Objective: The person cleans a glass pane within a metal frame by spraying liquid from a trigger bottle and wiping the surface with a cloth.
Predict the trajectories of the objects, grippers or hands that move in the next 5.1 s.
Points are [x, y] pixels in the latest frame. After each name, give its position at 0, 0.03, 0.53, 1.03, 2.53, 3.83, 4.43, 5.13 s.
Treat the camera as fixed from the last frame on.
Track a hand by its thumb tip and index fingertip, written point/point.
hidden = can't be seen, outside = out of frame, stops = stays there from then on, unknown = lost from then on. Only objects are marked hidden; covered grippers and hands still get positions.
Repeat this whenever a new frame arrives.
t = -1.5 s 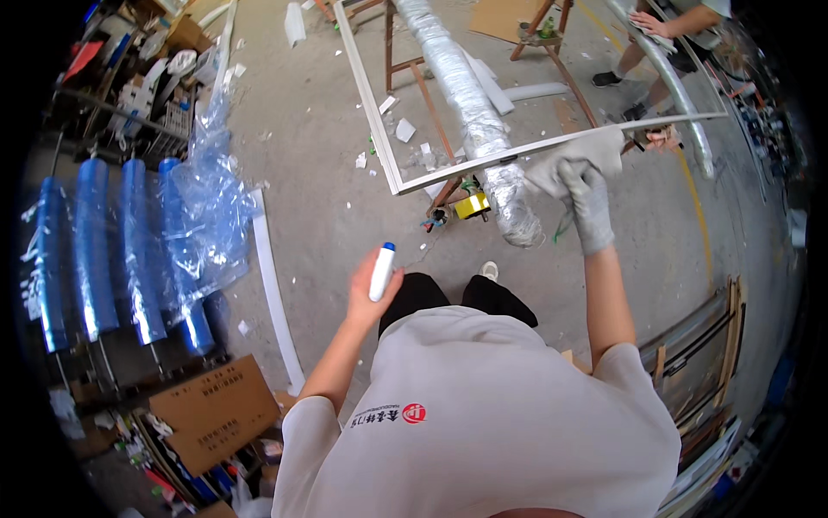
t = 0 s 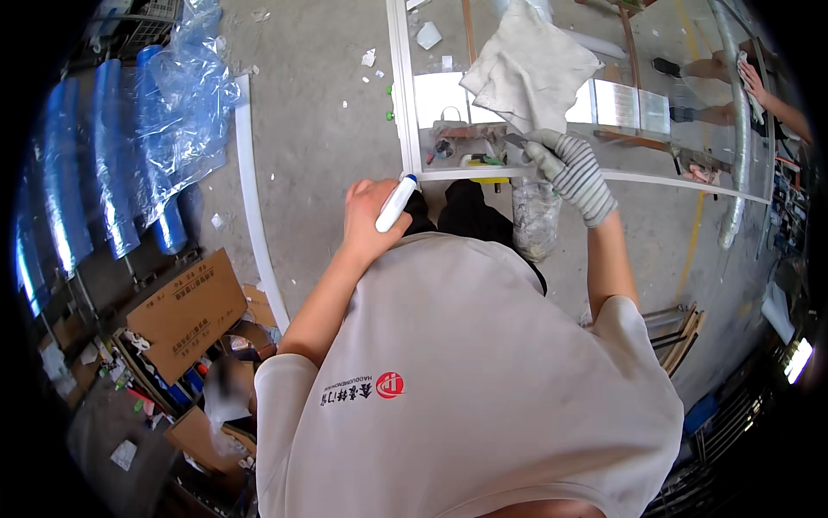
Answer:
trigger spray bottle: [396, 206] [398, 207] [404, 210] [397, 225] [394, 224] [408, 211] [405, 221] [388, 224]
light grey cloth: [528, 71] [528, 71] [528, 71] [466, 93] [464, 91] [469, 95] [470, 96] [485, 81]
small metal scraper blade: [515, 140] [513, 140] [501, 100] hidden hidden hidden hidden hidden
left hand: [402, 212]/[396, 205] [403, 212]/[396, 206] [406, 219]/[401, 209] [399, 230]/[391, 223] [398, 229]/[395, 219] [411, 217]/[407, 209] [412, 221]/[417, 195] [395, 224]/[397, 198]
right hand: [530, 149]/[523, 144] [527, 149]/[521, 143] [518, 106]/[516, 95] [451, 162]/[451, 150] [444, 155]/[454, 156] [447, 154]/[466, 146] [449, 153]/[451, 153] [474, 126]/[483, 124]

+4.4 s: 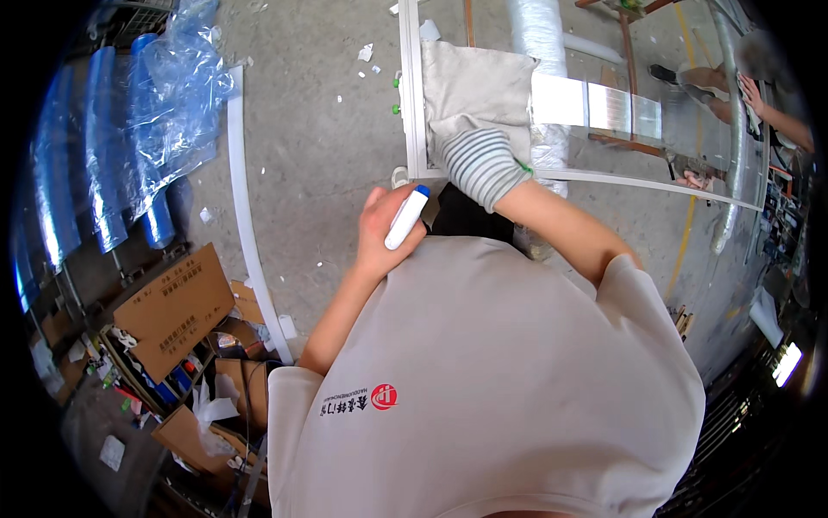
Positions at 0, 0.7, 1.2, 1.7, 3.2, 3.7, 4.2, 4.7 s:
trigger spray bottle: [406, 219] [388, 221] [381, 230] [387, 224] stops
light grey cloth: [476, 93] [491, 79] [514, 78] [514, 78] [514, 78] [514, 78] [510, 70] [477, 95]
left hand: [413, 219]/[419, 192] [395, 221]/[398, 195] [391, 229]/[390, 204] [394, 224]/[396, 197] stops
right hand: [451, 151]/[453, 151] [478, 124]/[486, 122] [464, 160]/[456, 151] [462, 160]/[448, 155] [461, 159]/[448, 154] [464, 158]/[451, 153] [511, 125]/[512, 115] [466, 161]/[450, 150]

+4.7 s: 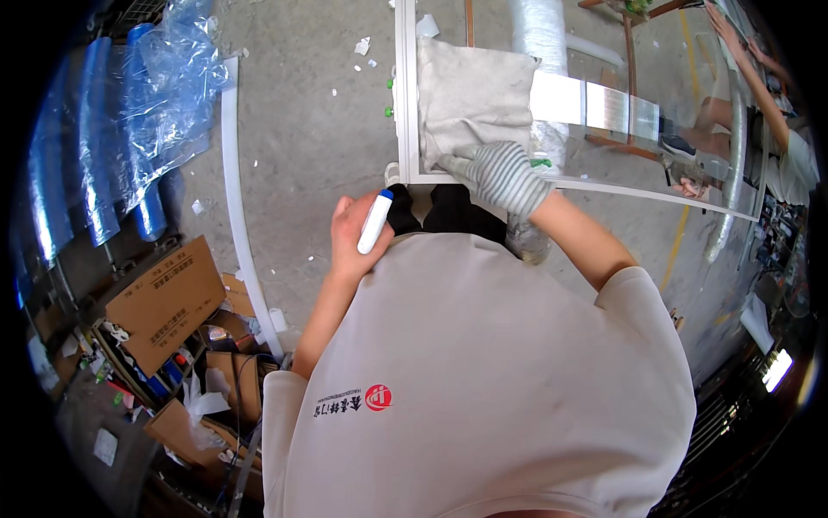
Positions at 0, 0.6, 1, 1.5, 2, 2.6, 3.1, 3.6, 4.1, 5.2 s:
trigger spray bottle: [374, 223] [372, 222] [366, 225] [371, 225] [375, 222] [373, 225] [379, 225] [378, 225] [366, 226] [338, 194]
light grey cloth: [474, 97] [466, 97] [469, 96] [475, 94] [457, 103] [458, 92] [473, 95] [477, 84] [470, 85] [487, 85]
left hand: [383, 224]/[386, 196] [381, 223]/[384, 197] [375, 226]/[377, 198] [379, 226]/[384, 199] [382, 224]/[387, 197] [383, 226]/[390, 197] [387, 226]/[394, 200] [386, 226]/[392, 199] [381, 230]/[379, 201] [347, 201]/[353, 182]
right hand: [459, 165]/[444, 153] [444, 161]/[437, 154] [464, 165]/[459, 160] [458, 164]/[452, 158] [437, 168]/[430, 160] [444, 156]/[437, 149] [476, 162]/[469, 157] [435, 169]/[440, 164] [435, 178]/[429, 171] [474, 156]/[474, 146]

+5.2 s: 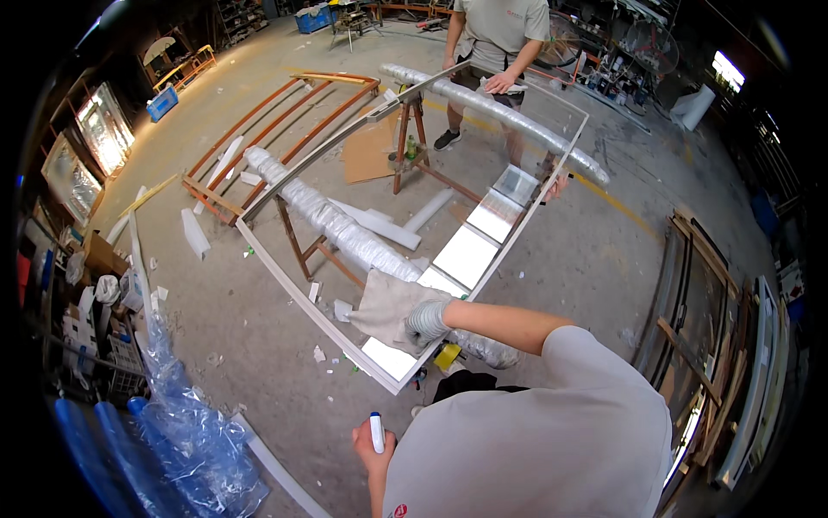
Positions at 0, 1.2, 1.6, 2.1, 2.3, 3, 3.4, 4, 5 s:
trigger spray bottle: [376, 434] [382, 432] [394, 440] [416, 434] [411, 433] [300, 435] [265, 425] [213, 345] [224, 254]
light grey cloth: [392, 308] [371, 322] [388, 311] [396, 306] [398, 308] [398, 310] [371, 283] [326, 249] [318, 246]
left hand: [386, 433]/[379, 420] [393, 432]/[385, 416] [407, 437]/[395, 424] [426, 431]/[415, 418] [419, 430]/[411, 420] [308, 434]/[300, 418] [268, 424]/[263, 408] [218, 344]/[216, 328] [226, 256]/[233, 243]
right hand: [424, 348]/[420, 343] [389, 376]/[388, 362] [408, 355]/[409, 345] [416, 349]/[419, 340] [416, 348]/[421, 341] [370, 338]/[383, 340] [333, 307]/[344, 309] [289, 263]/[295, 265] [283, 255]/[291, 259]

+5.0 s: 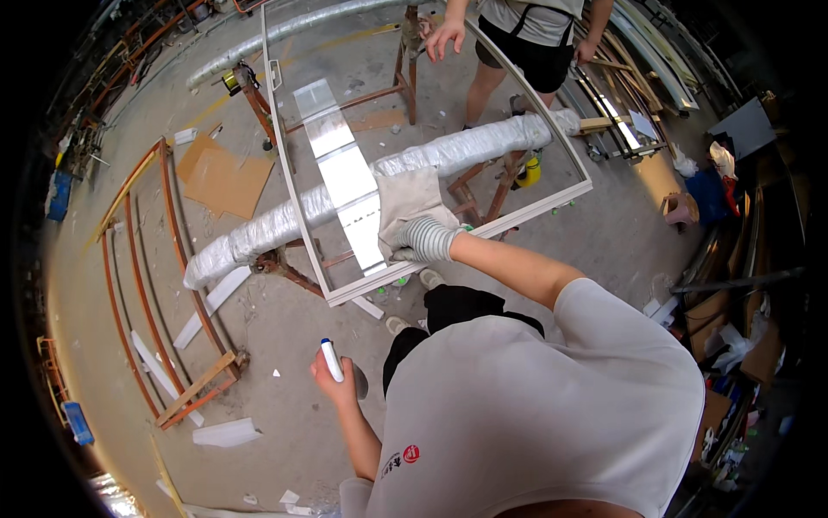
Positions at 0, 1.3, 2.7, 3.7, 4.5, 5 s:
trigger spray bottle: [339, 365] [355, 397] [337, 352] [347, 370] [344, 363] [339, 368]
light grey cloth: [411, 207] [342, 232] [362, 228] [387, 194] [349, 225] [342, 214]
left hand: [342, 362]/[327, 346] [354, 391]/[334, 383] [341, 348]/[326, 333] [352, 365]/[335, 352] [350, 359]/[334, 344] [344, 362]/[329, 349]
right hand: [395, 260]/[400, 256] [338, 282]/[339, 277] [397, 266]/[402, 259] [370, 243]/[383, 235] [335, 279]/[349, 269] [333, 270]/[345, 264]

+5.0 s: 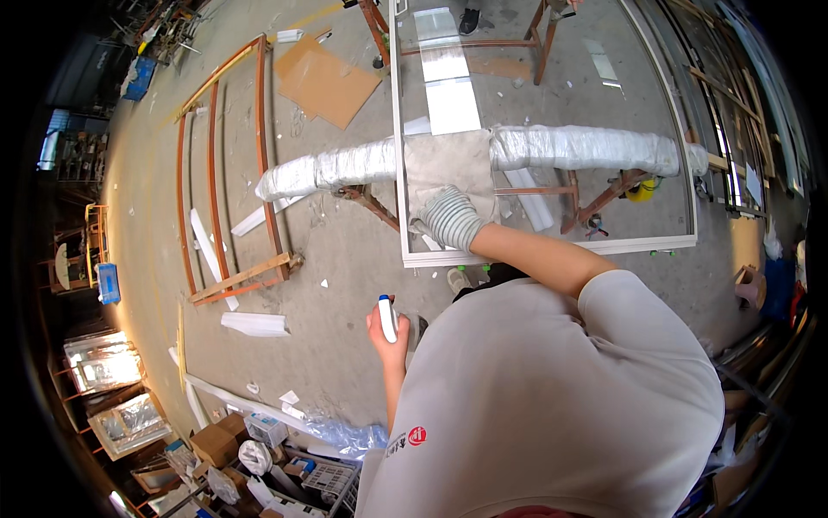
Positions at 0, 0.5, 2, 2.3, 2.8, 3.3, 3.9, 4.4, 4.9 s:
trigger spray bottle: [393, 322] [387, 338] [450, 304] [576, 290] [669, 242] [728, 229] [722, 100] [680, 17] outside
light grey cloth: [448, 171] [444, 102] [624, 198] [652, 186] [653, 167] [635, 130] [624, 72] outside outside
metal-framed glass pane: [537, 110] [537, 110] [537, 110] [536, 87] [539, 84] [526, 56] [526, 38] [501, 27] [488, 2]
left hand: [400, 319]/[391, 301] [396, 331]/[382, 315] [453, 301]/[445, 278] [575, 285]/[570, 261] [668, 238]/[668, 210] [725, 218]/[720, 197] [723, 101]/[710, 87] [682, 20]/[670, 9] outside
right hand: [421, 226]/[435, 222] [407, 107]/[416, 102] [600, 217]/[600, 204] [646, 207]/[647, 197] [653, 190]/[657, 170] [638, 143]/[628, 134] [634, 79]/[616, 64] outside outside

